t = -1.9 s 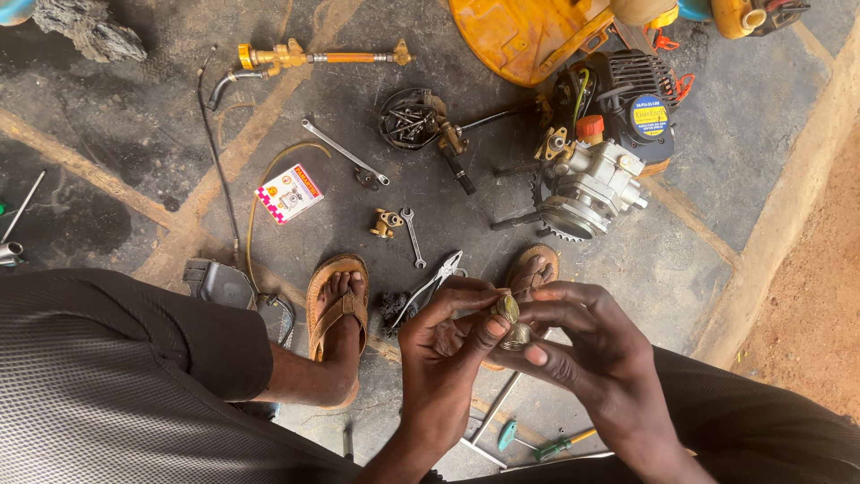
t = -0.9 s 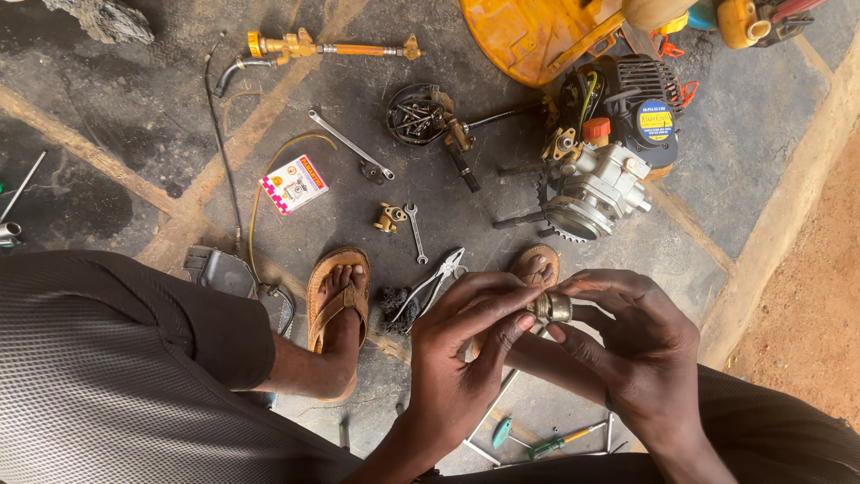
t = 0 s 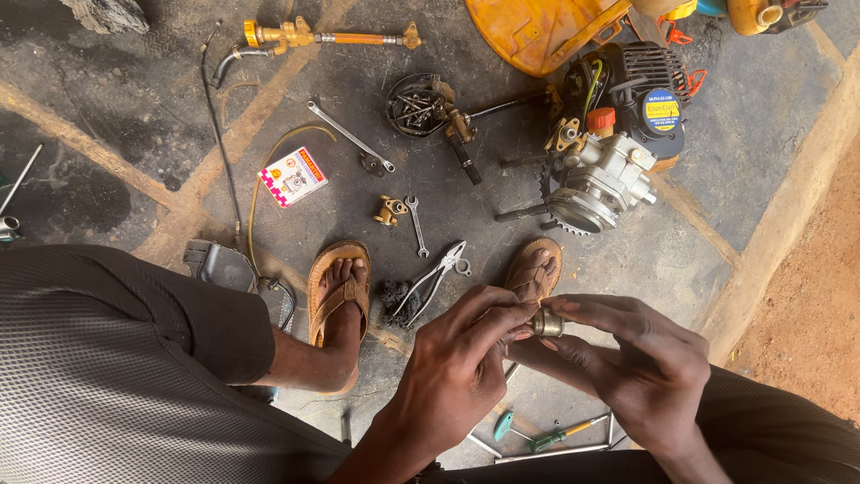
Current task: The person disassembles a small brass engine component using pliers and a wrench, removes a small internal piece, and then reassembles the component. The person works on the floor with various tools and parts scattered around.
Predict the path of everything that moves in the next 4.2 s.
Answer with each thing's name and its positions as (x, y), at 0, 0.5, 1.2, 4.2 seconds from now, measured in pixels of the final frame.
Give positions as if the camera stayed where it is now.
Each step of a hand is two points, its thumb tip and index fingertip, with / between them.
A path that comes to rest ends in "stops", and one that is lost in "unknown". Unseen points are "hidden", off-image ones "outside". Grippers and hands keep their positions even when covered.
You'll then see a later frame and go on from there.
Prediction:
silver cylindrical cap fitting: (551, 323) (547, 323) (533, 319) hidden
left hand: (495, 345)/(523, 311) (494, 340)/(525, 320) (473, 331)/(509, 302) outside
right hand: (552, 347)/(572, 307) (553, 344)/(557, 296) (541, 344)/(551, 278) unknown

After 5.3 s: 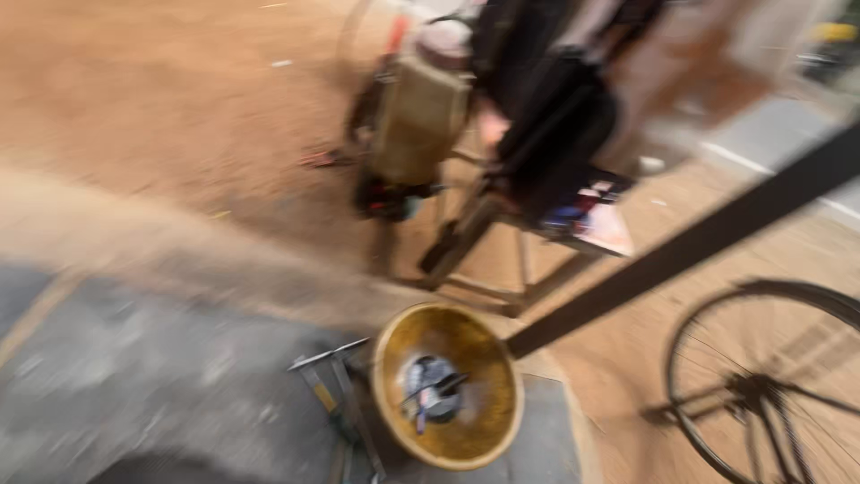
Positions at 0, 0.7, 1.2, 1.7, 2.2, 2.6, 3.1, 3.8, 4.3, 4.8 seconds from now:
left hand: (268, 367)/(258, 355) outside unknown

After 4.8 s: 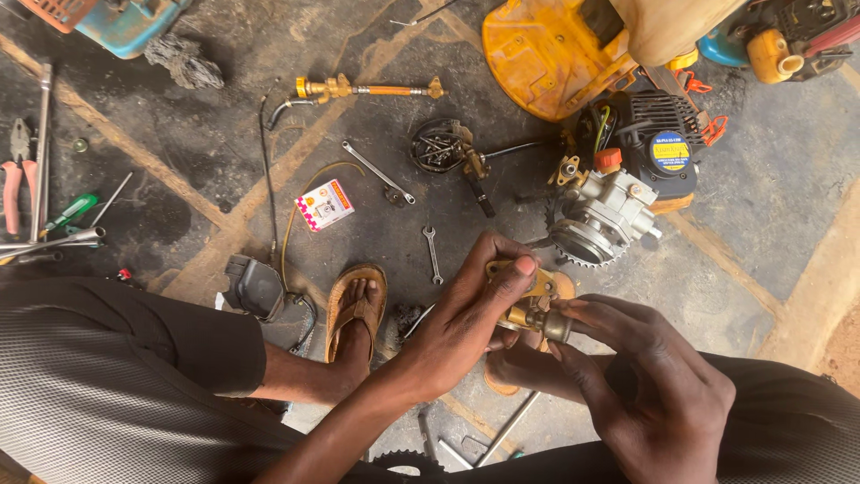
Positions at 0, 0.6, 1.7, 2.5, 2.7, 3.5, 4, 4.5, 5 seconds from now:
silver cylindrical cap fitting: (556, 327) (562, 337) (550, 332) (536, 326) (524, 327) (538, 336) (547, 333) (537, 326) (548, 327)
small threaded metal insert: (535, 320) (545, 333) hidden (518, 322) (511, 323) (523, 330) (524, 326) stops
brass flanged valve body: (524, 293) (522, 298) (503, 299) stops
left hand: (517, 264)/(527, 275) (528, 288)/(530, 280) (519, 302)/(519, 273) (502, 275)/(508, 275) (505, 276)/(508, 284) (512, 277)/(509, 291) (517, 289)/(516, 275) (511, 281)/(509, 267) (517, 285)/(513, 268)
right hand: (563, 347)/(586, 305) (564, 349)/(568, 319) (560, 342)/(571, 305) (536, 343)/(546, 315) (526, 345)/(529, 326) (537, 351)/(572, 296) (544, 347)/(579, 287) (546, 327)/(557, 286) (545, 343)/(552, 310)

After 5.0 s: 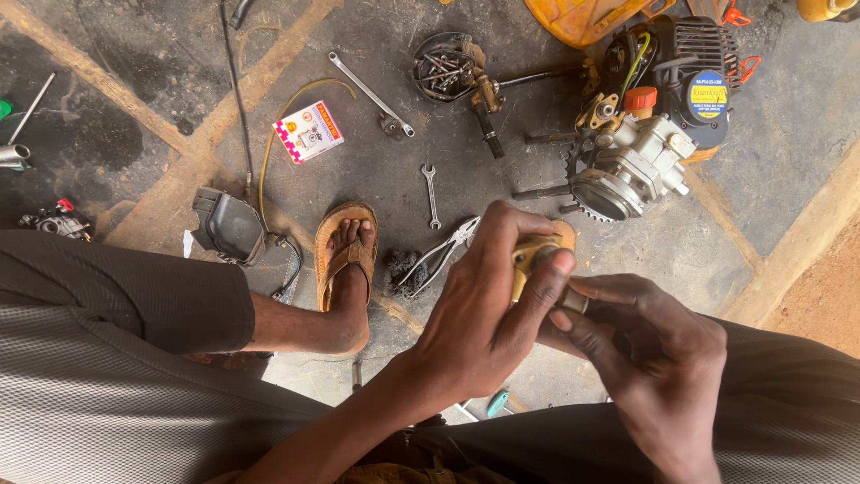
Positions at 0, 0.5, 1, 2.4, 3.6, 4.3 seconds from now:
silver cylindrical cap fitting: (574, 301) (574, 296) (575, 291) (621, 362) (580, 376) (590, 361)
small threaded metal insert: (553, 294) (555, 293) (556, 293) (608, 362) (560, 363) (572, 349)
brass flanged valve body: (532, 265) (540, 265) (531, 268) (527, 311) (550, 332) (545, 309)
left hand: (561, 257)/(544, 234) (572, 272)/(551, 235) (558, 250)/(540, 254) (551, 268)/(538, 282) (573, 298)/(562, 291) (587, 290)/(554, 282)
right hand: (568, 318)/(580, 282) (584, 294)/(559, 306) (577, 304)/(572, 279) (626, 374)/(638, 335) (586, 419)/(592, 399) (617, 385)/(612, 357)

